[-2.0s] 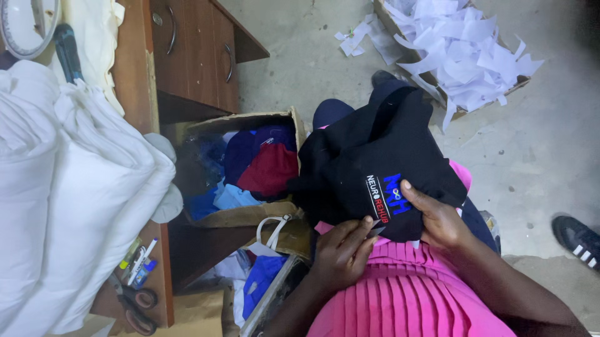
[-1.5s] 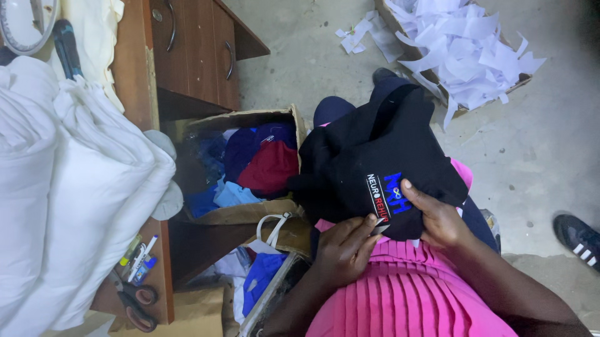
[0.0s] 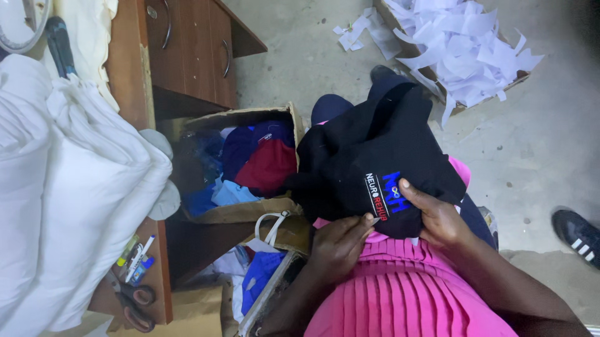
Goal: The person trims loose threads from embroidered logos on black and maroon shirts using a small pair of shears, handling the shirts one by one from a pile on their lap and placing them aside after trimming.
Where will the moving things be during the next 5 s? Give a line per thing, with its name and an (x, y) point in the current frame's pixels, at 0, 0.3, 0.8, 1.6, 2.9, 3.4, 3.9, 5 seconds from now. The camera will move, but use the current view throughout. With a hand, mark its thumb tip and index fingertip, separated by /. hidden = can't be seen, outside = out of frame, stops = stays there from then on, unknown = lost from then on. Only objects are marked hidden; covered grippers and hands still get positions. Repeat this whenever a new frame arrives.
black embroidered shirt fabric: (376, 161) (375, 160) (375, 160) (376, 160) hidden (395, 145) (388, 147) (392, 151)
small pink thread snips: (369, 224) (365, 222) (365, 224) (367, 217) hidden (479, 207) (422, 207) (434, 222)
blue lighter: (142, 270) (142, 270) (142, 270) (142, 270) (142, 270) (164, 260) (388, 259) (375, 194)
left hand: (369, 229)/(371, 217) (368, 229)/(365, 211) (369, 227)/(366, 212) (369, 221)/(369, 209) (242, 209)/(226, 202) (156, 259)/(145, 258) (377, 260)/(399, 250) (368, 178)/(384, 202)

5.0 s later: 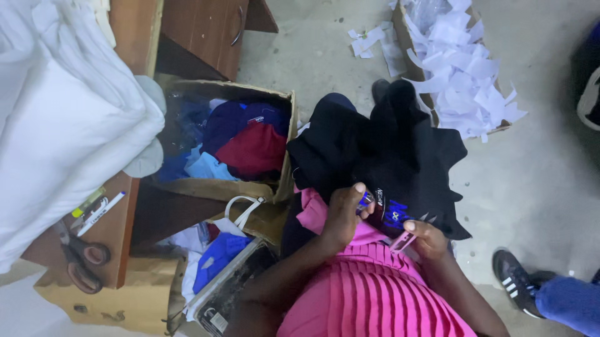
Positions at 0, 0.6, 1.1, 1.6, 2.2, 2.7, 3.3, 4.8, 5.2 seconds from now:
small pink thread snips: (407, 238) (409, 234) (415, 235) (413, 237) (400, 237) (391, 230) (409, 236) (409, 222) (407, 224)
blue lighter: (364, 201) (363, 196) (367, 198) (365, 197) (360, 190) (325, 166) (275, 132) (80, 235) (99, 223)
left hand: (364, 185)/(372, 210) (359, 184)/(364, 209) (359, 183)/(363, 207) (358, 179)/(361, 206) (366, 186)/(375, 203) (332, 171)/(349, 172) (280, 126)/(294, 133) (81, 237)/(75, 230) (109, 229)/(89, 223)
right hand: (405, 221)/(382, 214) (413, 223)/(391, 201) (421, 232)/(402, 216) (419, 232)/(400, 215) (404, 218)/(379, 208) (398, 208)/(381, 206) (410, 211)/(385, 204) (397, 200)/(388, 185) (399, 207)/(386, 207)

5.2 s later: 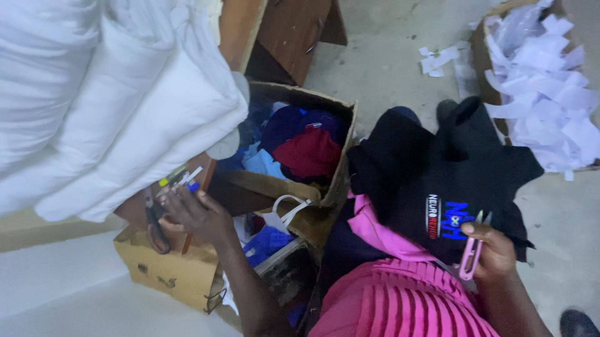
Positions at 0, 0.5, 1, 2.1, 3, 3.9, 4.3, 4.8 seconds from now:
black embroidered shirt fabric: (442, 183) (456, 177) (450, 173) (463, 179) (466, 176) (454, 179) stops
small pink thread snips: (472, 250) (465, 246) (471, 230) (439, 206) (438, 210) (437, 207) (442, 212) (442, 208)
left hand: (197, 194)/(183, 186) (471, 254)/(462, 229) (455, 236)/(468, 220) (436, 220)/(442, 200) (436, 217)/(446, 200) (431, 213)/(444, 201) (439, 221)/(446, 202) (441, 214)/(447, 202)
right hand: (465, 230)/(450, 229) (467, 216)/(449, 224) (499, 228)/(449, 204) (469, 234)/(455, 232) (476, 231)/(459, 230) (467, 237)/(445, 222) stops

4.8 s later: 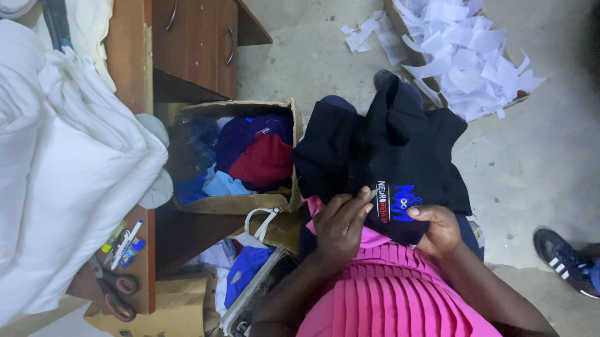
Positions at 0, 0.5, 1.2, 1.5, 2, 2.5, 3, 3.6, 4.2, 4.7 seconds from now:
black embroidered shirt fabric: (386, 157) (386, 157) (386, 161) (387, 159) (388, 152) (404, 154) (369, 161) (372, 164) (383, 157) (383, 166)
small pink thread snips: (368, 198) (367, 200) (368, 202) (366, 201) (380, 241) (310, 194) (259, 159) (277, 171) hidden hidden
left hand: (370, 204)/(371, 191) (368, 208)/(368, 191) (368, 209)/(369, 194) (366, 208)/(367, 193) (390, 246)/(397, 234) (324, 164)/(329, 147) (269, 163)/(272, 159) (284, 167)/(298, 162) (319, 194)/(325, 181) (318, 212)/(326, 204)
right hand: (412, 214)/(387, 198) (410, 217)/(387, 200) (409, 217)/(389, 216) (408, 216)/(391, 219) (418, 204)/(404, 203) (449, 192)/(440, 159) (423, 142)/(451, 160) (354, 192)/(358, 190) (359, 228)/(355, 204) (370, 239)/(362, 215)

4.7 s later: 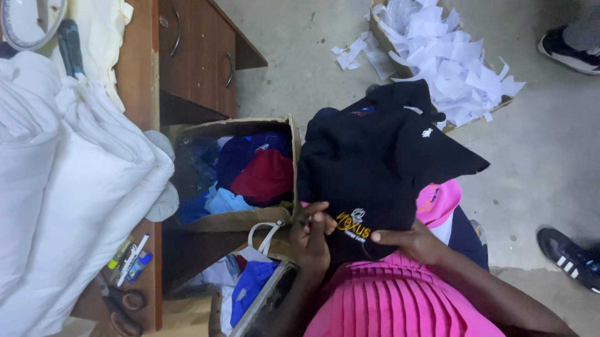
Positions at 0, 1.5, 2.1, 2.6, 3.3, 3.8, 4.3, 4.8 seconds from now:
black embroidered shirt fabric: (380, 164) (382, 160) (380, 162) (388, 160) (382, 162) (386, 158) (385, 152) (385, 152)
small pink thread snips: hidden (307, 207) (299, 193) (306, 191) (320, 190) (362, 222) (349, 210) (349, 208)
left hand: (320, 211)/(327, 204) (325, 212)/(327, 210) (311, 193)/(315, 193) (320, 194)/(324, 194) (333, 194)/(338, 194) (372, 223)/(359, 212) (356, 215)/(359, 215) (371, 217)/(371, 219)
right hand: (372, 236)/(363, 214) (402, 202)/(395, 210) (363, 221)/(389, 240) (428, 168)/(419, 159) (368, 222)/(364, 198) (382, 204)/(375, 183) (361, 207)/(364, 186) (367, 198)/(360, 190)

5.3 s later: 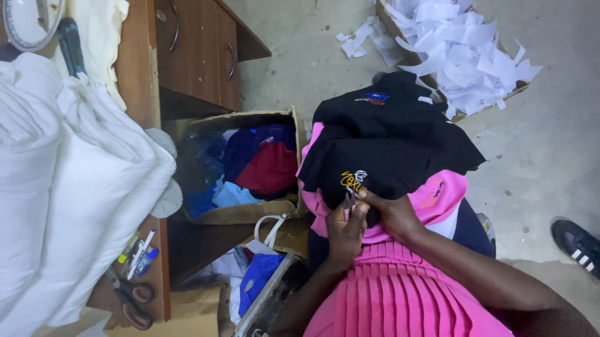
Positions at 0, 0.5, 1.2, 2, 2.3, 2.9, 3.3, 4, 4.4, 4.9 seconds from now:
small pink thread snips: (349, 202) (321, 198) (356, 219) stops
left hand: (362, 205)/(365, 210) (330, 205)/(327, 183) (359, 225)/(350, 210) stops
right hand: (358, 194)/(359, 182) (367, 186)/(373, 172) (363, 210)/(363, 188) (366, 211)/(366, 190) (365, 213)/(366, 185) (369, 214)/(370, 187) stops

